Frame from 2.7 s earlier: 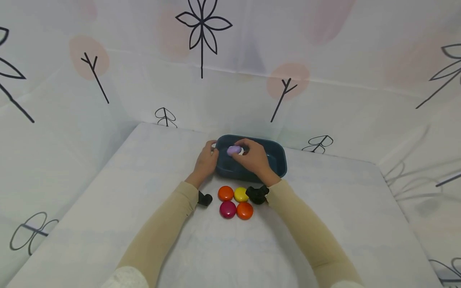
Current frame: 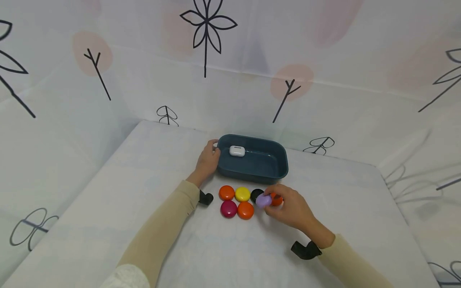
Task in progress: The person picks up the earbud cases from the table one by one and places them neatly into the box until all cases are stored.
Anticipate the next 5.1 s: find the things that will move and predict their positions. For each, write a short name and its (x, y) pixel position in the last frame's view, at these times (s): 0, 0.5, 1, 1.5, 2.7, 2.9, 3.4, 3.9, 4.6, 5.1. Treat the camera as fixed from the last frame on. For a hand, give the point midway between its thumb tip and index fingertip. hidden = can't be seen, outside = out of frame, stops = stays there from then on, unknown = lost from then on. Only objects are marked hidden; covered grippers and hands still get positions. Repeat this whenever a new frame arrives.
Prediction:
purple round earbud case: (264, 201) (264, 209) (262, 212) stops
right hand: (271, 203) (271, 211) (269, 214) (269, 216) (265, 184) (264, 178) (258, 167) (251, 154) (246, 148) (245, 148)

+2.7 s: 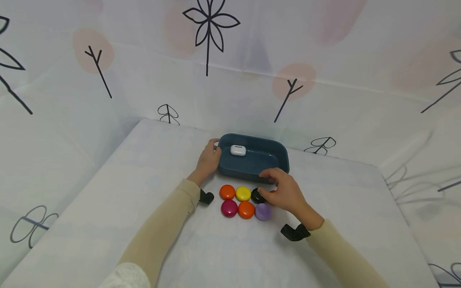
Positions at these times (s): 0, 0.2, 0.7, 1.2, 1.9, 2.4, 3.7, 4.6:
right hand: (267, 184) (265, 177) (259, 166) (253, 154) (247, 148) (246, 147) (247, 151) (247, 151)

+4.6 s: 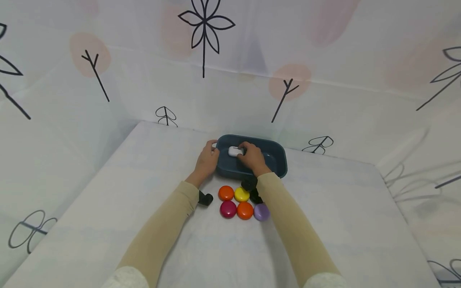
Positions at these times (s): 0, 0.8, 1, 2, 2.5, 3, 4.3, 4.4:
white earbud case: (236, 151) (235, 151) (235, 151) (235, 146) (237, 143) (242, 142) (260, 168) (263, 172)
right hand: (245, 152) (245, 152) (244, 152) (244, 147) (246, 143) (250, 143) (270, 169) (273, 173)

